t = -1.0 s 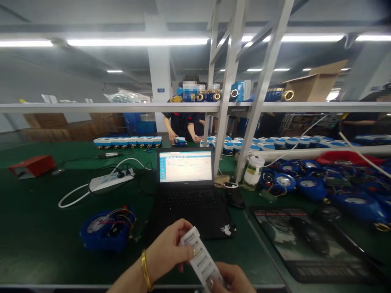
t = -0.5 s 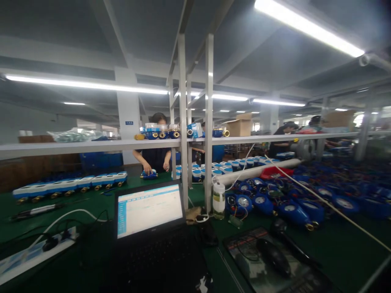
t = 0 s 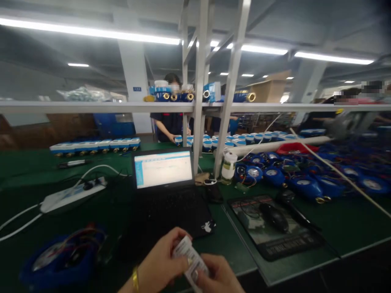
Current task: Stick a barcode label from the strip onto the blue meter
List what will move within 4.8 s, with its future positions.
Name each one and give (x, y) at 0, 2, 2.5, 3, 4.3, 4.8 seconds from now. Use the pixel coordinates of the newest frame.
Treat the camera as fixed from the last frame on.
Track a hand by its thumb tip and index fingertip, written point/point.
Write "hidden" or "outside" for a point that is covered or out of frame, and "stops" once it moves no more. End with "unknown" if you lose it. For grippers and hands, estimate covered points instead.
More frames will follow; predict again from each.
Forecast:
white barcode label strip: (191, 263) hidden hidden outside hidden hidden
green wired circuit board: (110, 248) (104, 223) (103, 225) (113, 226) (109, 259) (110, 232)
left hand: (189, 269)/(190, 249) (94, 228)/(95, 238) (95, 225)/(95, 237) (106, 230)/(104, 238) (90, 283)/(106, 254) (101, 232)/(98, 246)

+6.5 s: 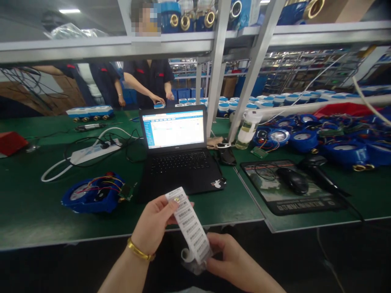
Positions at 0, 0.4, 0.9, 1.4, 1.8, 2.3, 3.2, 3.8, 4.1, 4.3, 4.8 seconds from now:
white barcode label strip: (189, 225) (192, 229) (189, 227) (189, 233) (187, 235) (153, 254) (95, 257) (102, 238) (103, 226) (105, 224) (99, 227)
single white barcode label: hidden hidden hidden hidden hidden hidden (115, 192) (126, 178) (122, 178) (118, 175) (123, 179)
green wired circuit board: (128, 191) (128, 191) (128, 191) (128, 191) (128, 191) (128, 191) (128, 191) (118, 203) (114, 208) (102, 211) (92, 215)
left hand: (183, 199)/(186, 199) (187, 207)/(192, 197) (184, 206)/(184, 204) (187, 223)/(188, 215) (188, 230)/(190, 223) (148, 235)/(150, 255) (82, 231)/(85, 252) (86, 203)/(98, 183) (92, 197)/(92, 195) (90, 198)/(87, 184) (78, 204)/(89, 195)

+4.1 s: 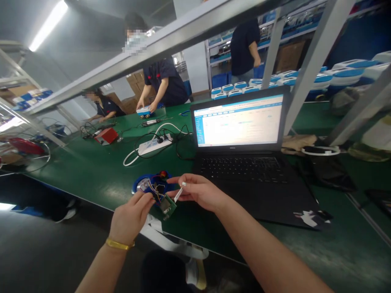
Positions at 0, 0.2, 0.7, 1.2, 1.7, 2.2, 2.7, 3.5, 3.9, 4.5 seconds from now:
white barcode label strip: (160, 234) (161, 233) (157, 230) (162, 225) (161, 224) (162, 223) (160, 223) (161, 223) (162, 223) (158, 221)
single white barcode label: (179, 193) (175, 190) (177, 185) stops
green wired circuit board: (167, 207) (159, 209) (151, 208) stops
left hand: (151, 201)/(151, 196) (149, 200)/(147, 186) (141, 201)/(148, 193) (148, 200)/(152, 192) stops

